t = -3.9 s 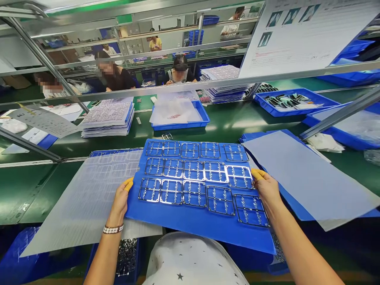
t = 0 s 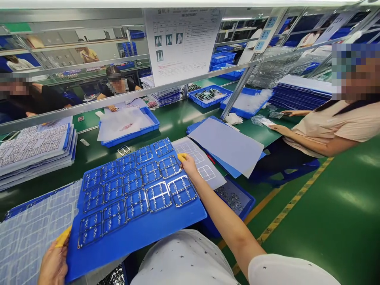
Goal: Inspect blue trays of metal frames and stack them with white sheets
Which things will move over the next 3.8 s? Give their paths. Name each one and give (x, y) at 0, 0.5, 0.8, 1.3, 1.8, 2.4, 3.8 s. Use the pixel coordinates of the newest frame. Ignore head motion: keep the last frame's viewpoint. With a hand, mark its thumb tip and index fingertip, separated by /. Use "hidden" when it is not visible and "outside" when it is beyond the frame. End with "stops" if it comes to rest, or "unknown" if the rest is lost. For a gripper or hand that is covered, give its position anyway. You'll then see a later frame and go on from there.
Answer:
blue tray of metal frames: (135, 198) (134, 200) (138, 201) (145, 200) (154, 198) (162, 197) (177, 195)
right hand: (176, 155)/(177, 156) (180, 158)/(180, 158) (184, 160)/(183, 160) (189, 161)/(189, 161) (197, 162)/(197, 161) (204, 162)/(204, 160) (217, 162)/(217, 159)

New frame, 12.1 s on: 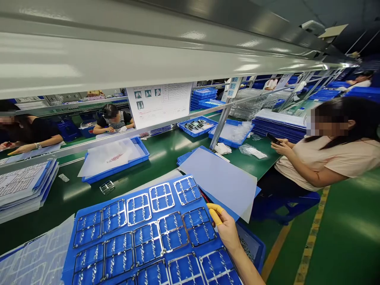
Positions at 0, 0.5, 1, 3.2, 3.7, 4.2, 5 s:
blue tray of metal frames: (150, 245) (153, 249) (159, 251) (174, 241) (170, 247) (165, 246) (151, 249)
right hand: (209, 209)/(205, 207) (211, 210)/(208, 207) (213, 211)/(211, 206) (220, 210)/(221, 204) unknown

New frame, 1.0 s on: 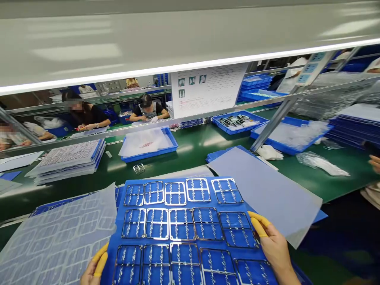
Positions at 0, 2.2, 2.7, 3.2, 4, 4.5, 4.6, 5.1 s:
blue tray of metal frames: (183, 236) (200, 232) (193, 236) (188, 234) (176, 231) (172, 212) (174, 210) (194, 201)
left hand: (104, 253)/(107, 245) (122, 238)/(124, 229) (116, 237)/(116, 230) unknown
right hand: (249, 219)/(247, 213) (259, 221)/(260, 215) unknown

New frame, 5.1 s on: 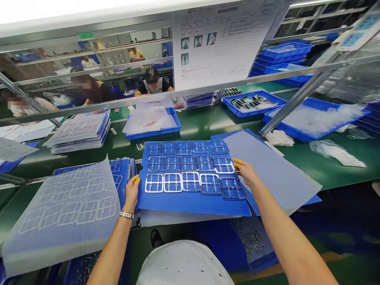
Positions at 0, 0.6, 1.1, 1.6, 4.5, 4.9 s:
blue tray of metal frames: (190, 176) (193, 177) (192, 184) stops
translucent white sheet: (65, 210) (65, 210) (65, 210) (65, 210) (157, 179) (190, 176)
left hand: (139, 178)/(140, 175) (144, 180)/(146, 176) (142, 191)/(144, 186) (146, 200)/(144, 190) (114, 198)/(121, 189) (144, 190)/(150, 185)
right hand: (231, 164)/(230, 161) (225, 163)/(224, 161) (222, 170)/(221, 167) unknown

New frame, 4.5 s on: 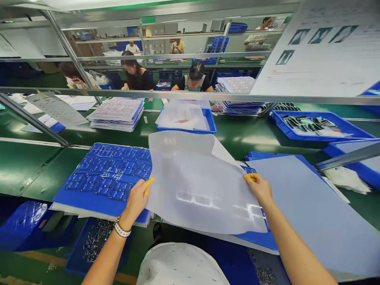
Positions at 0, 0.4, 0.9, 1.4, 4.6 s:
translucent white sheet: (199, 184) (223, 189) (219, 193) (217, 183) (217, 183)
blue tray of metal frames: (107, 177) (107, 177) (107, 177) (118, 180) (141, 175)
left hand: (146, 186)/(153, 179) (171, 186)/(175, 183) (167, 193)/(170, 188) (146, 201)/(150, 195) (72, 179)/(74, 177)
right hand: (250, 179)/(251, 181) (276, 196)/(277, 197) (268, 196)/(270, 197) (235, 182)/(234, 178) (163, 155)/(166, 155)

